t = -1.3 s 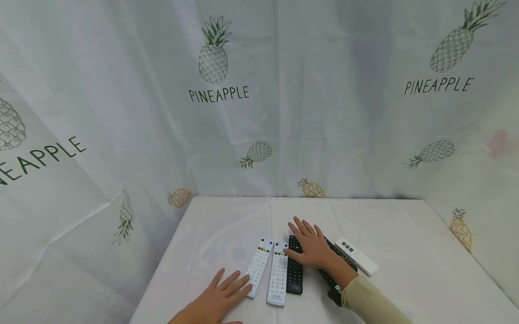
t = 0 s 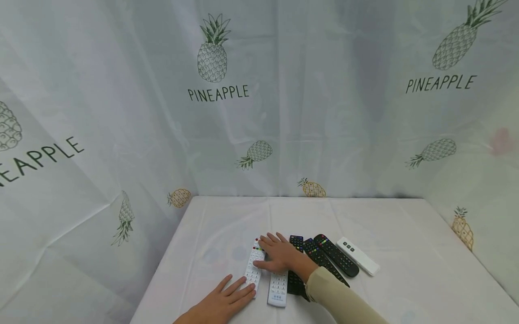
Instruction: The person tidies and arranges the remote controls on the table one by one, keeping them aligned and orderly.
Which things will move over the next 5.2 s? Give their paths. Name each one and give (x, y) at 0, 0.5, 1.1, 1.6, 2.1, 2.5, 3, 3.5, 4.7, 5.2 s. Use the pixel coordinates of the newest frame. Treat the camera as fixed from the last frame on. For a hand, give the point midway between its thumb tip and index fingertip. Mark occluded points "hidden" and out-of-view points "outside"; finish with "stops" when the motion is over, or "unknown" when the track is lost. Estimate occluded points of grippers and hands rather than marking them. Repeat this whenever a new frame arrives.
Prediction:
white remote with colored buttons: (255, 267) (253, 267) (244, 265) (237, 264) (230, 265) (226, 265) (222, 265) (217, 264) stops
left hand: (250, 320) (248, 320) (242, 311) (233, 311) (226, 316) (222, 316) (216, 315) (213, 311) stops

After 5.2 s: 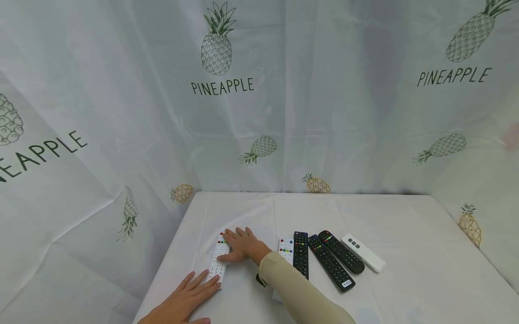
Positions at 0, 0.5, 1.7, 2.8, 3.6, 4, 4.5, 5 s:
left hand: (215, 306) (214, 306) (216, 307) (218, 306) (226, 304) (237, 307) (257, 306) (276, 318)

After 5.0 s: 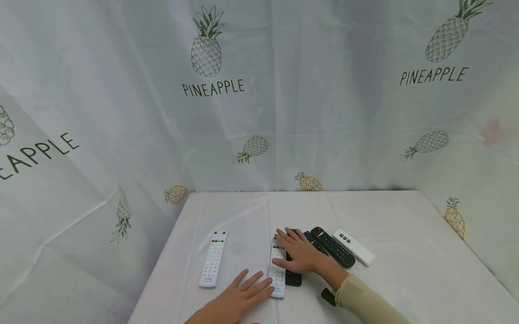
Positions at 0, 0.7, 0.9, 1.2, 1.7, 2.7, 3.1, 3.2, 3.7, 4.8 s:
white remote with colored buttons: (278, 267) (277, 266) (278, 267) (277, 266) (276, 265) (269, 260) (268, 258) (266, 258) (264, 257) (252, 255)

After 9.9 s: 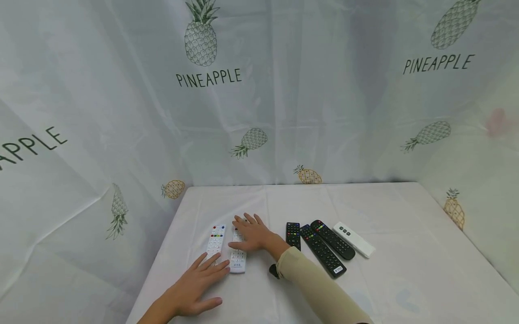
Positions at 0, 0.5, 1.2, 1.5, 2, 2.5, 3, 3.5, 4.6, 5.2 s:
left hand: (226, 289) (216, 297) (216, 286) (216, 284) (216, 279) (221, 277) (265, 295) (295, 306) (299, 302) (297, 300)
right hand: (230, 235) (217, 243) (217, 238) unknown

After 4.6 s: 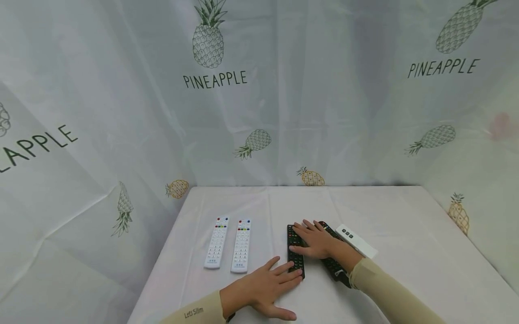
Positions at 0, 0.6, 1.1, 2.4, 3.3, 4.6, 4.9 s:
black rectangular remote: (295, 251) (294, 250) (292, 250) (281, 245) hidden (271, 240) (271, 241)
right hand: (293, 239) (292, 239) (290, 239) (278, 236) unknown

